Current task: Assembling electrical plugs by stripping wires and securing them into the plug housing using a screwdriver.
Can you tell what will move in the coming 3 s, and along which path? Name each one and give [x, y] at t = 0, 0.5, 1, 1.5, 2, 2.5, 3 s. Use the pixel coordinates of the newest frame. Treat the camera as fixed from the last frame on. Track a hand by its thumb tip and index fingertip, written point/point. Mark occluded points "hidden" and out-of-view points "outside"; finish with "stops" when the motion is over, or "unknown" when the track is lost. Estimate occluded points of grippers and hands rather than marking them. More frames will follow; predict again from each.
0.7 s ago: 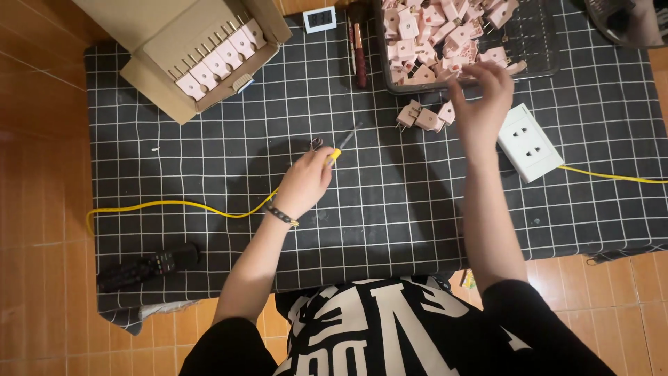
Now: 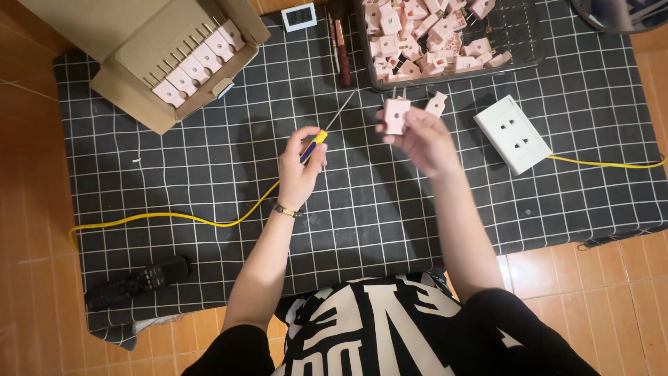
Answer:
yellow and blue screwdriver: [320, 137] [328, 148] [324, 147] [330, 147] [322, 151] [321, 142] [320, 141]
pink two-pin plug: [396, 116] [369, 119] [365, 121] [366, 121] [361, 121] [368, 117] [368, 116]
left hand: [322, 144]/[318, 131] [329, 156]/[330, 146] [322, 153]/[325, 139] [327, 155]/[329, 144] [317, 150]/[316, 148] [319, 147]/[317, 132] [311, 142]/[318, 138]
right hand: [406, 115]/[388, 110] [379, 118]/[364, 112] [372, 121]/[364, 112] [373, 119]/[363, 110] [361, 130]/[360, 114] [368, 125]/[369, 109] [369, 126]/[369, 111]

